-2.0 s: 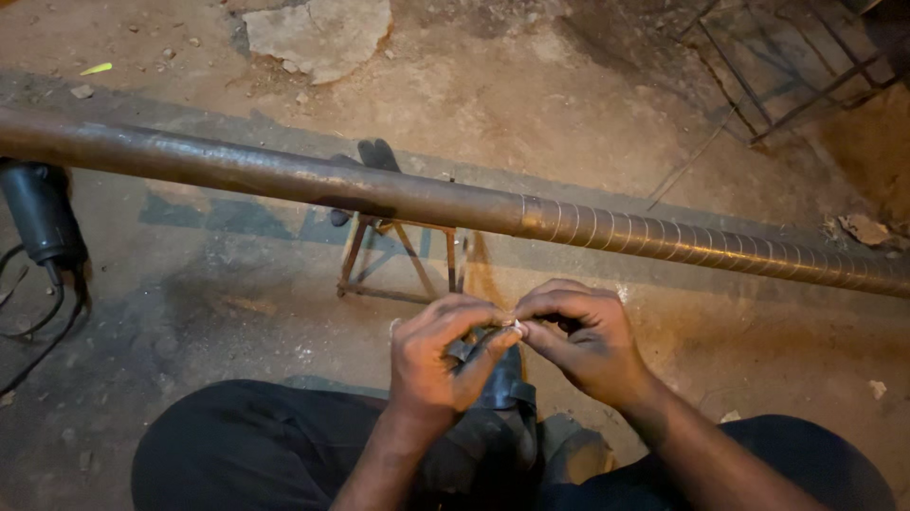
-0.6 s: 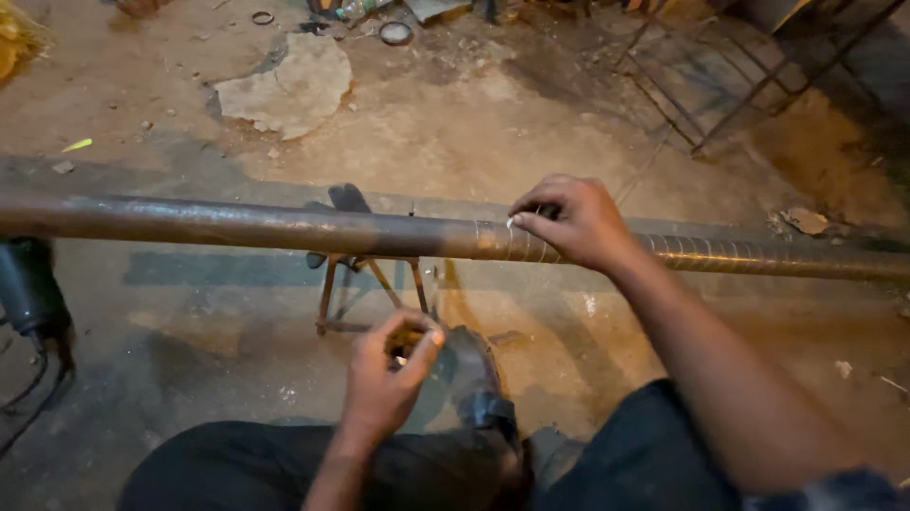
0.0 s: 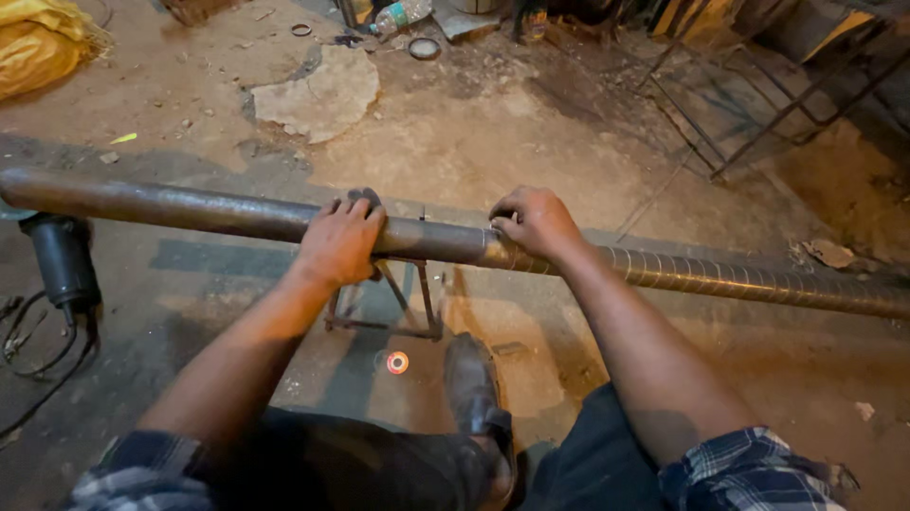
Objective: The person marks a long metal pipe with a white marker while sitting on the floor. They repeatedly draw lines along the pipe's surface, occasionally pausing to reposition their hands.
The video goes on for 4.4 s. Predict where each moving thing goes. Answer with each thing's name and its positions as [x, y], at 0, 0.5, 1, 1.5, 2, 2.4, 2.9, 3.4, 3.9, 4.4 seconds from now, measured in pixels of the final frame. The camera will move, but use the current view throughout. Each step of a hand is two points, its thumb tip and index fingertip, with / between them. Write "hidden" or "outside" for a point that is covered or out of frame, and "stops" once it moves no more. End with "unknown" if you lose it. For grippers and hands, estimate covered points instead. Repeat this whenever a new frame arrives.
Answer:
left hand: [375, 265]/[380, 214] [394, 276]/[379, 222] [397, 267]/[376, 219] [401, 260]/[379, 217] [407, 261]/[382, 217] [406, 267]/[384, 216] [409, 265]/[385, 219] [409, 264]/[385, 224] [405, 271]/[387, 215] [410, 263]/[386, 221]

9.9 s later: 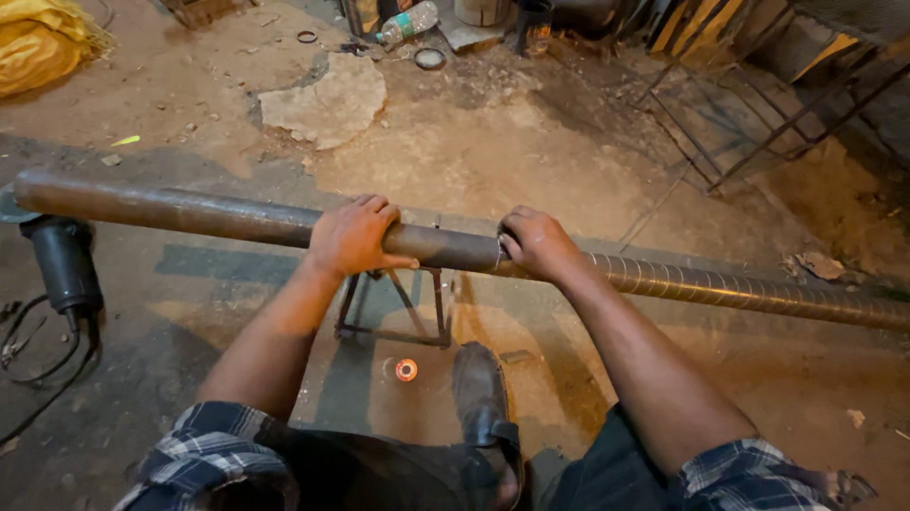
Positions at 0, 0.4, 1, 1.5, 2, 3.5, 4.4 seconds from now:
small white chalk marker: [500, 240] [500, 240] [501, 238] [517, 222] [566, 197] hidden hidden
left hand: [414, 269]/[392, 223] [414, 269]/[391, 224] [415, 268]/[390, 220] [413, 265]/[385, 222] [427, 273]/[422, 219] [480, 264]/[475, 244] [481, 274]/[480, 251]
right hand: [503, 238]/[505, 232] [502, 237]/[503, 233] [502, 237]/[503, 232] [521, 223]/[522, 218] [574, 201]/[576, 194] [511, 312]/[506, 316] [485, 300]/[525, 251]

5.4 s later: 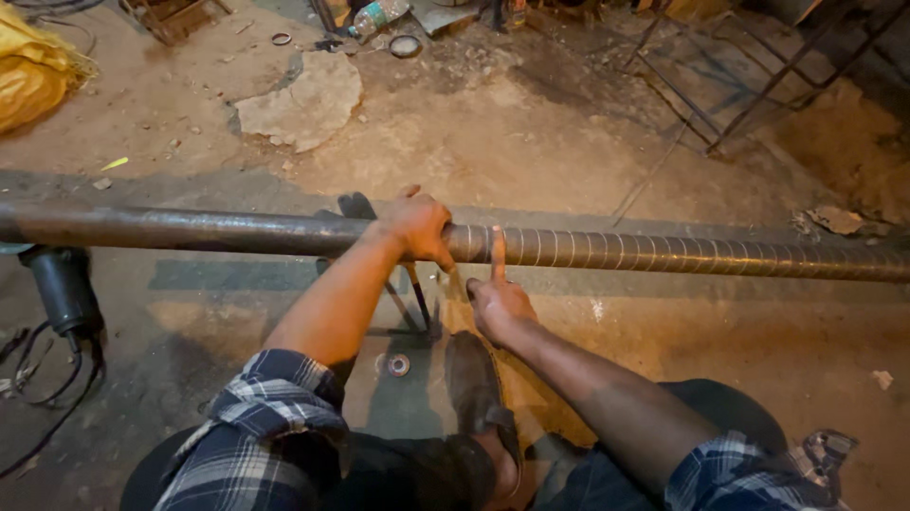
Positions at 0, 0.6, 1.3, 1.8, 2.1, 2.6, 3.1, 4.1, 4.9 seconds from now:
left hand: [445, 272]/[439, 237] [449, 271]/[452, 225] [454, 274]/[451, 224] [456, 269]/[448, 236] [449, 264]/[452, 229] [447, 263]/[450, 244] [441, 275]/[439, 260] [442, 274]/[445, 241] [451, 257]/[450, 234]
right hand: [481, 301]/[474, 296] [480, 300]/[470, 296] [475, 301]/[469, 296] [478, 299]/[471, 296] [476, 299]/[468, 294] [469, 296]/[464, 290] [465, 298]/[460, 291] [464, 293]/[460, 291] [481, 298]/[467, 293]

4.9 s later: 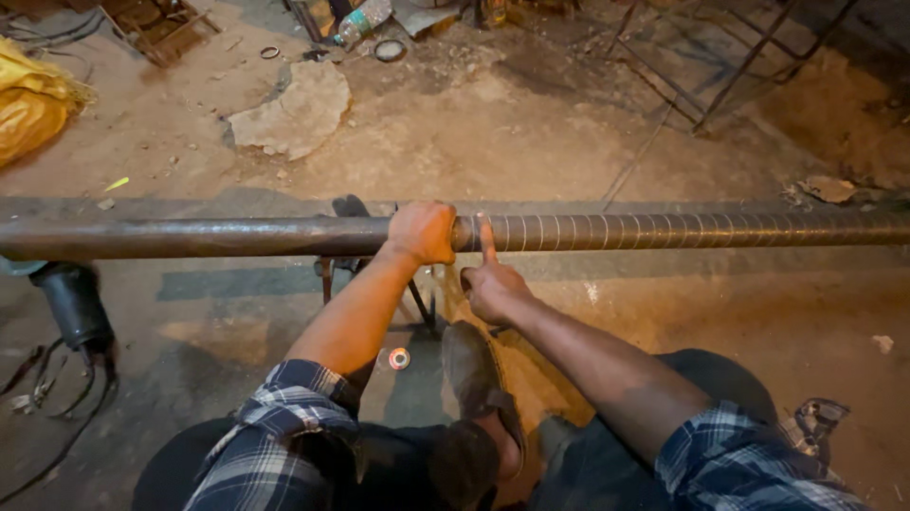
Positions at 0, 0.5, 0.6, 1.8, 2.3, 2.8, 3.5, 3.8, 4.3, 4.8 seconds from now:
small white chalk marker: hidden hidden hidden [561, 177] [557, 185] [519, 168] [538, 175] [540, 173] [529, 177] [514, 189]
left hand: [446, 253]/[445, 230] [447, 254]/[445, 231] [446, 253]/[443, 232] [439, 246]/[442, 231] [439, 259]/[442, 237] [450, 254]/[452, 219] [454, 257]/[448, 226] [457, 258]/[454, 218] [438, 412]/[430, 403] [445, 403]/[443, 392]
right hand: [478, 290]/[465, 287] [476, 287]/[469, 284] [474, 290]/[467, 285] [569, 176]/[572, 170] [564, 184]/[564, 176] [524, 167]/[526, 158] [546, 173]/[547, 164] [548, 173]/[550, 164] [535, 176]/[536, 169] [521, 185]/[521, 180]

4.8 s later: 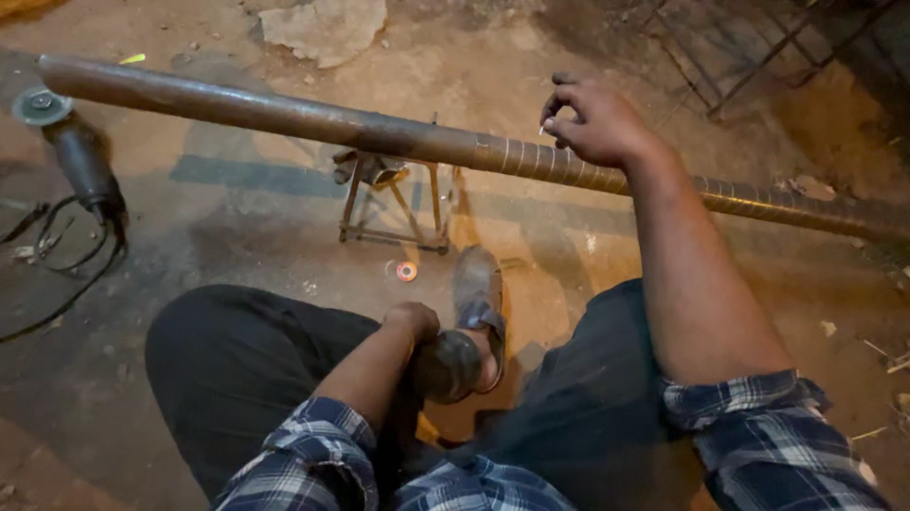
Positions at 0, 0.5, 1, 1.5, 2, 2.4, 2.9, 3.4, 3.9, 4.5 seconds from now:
left hand: [429, 335]/[428, 326] [439, 370]/[437, 361] [429, 316]/[430, 302] [421, 332]/[426, 318] [423, 324]/[426, 309] [421, 323]/[422, 308] [419, 329]/[420, 313] stops
right hand: [549, 126]/[550, 122] [550, 129]/[550, 123] [560, 138]/[557, 130] [560, 217]/[558, 215] [564, 191]/[555, 176] [566, 185]/[568, 175] [562, 184]/[563, 174] stops

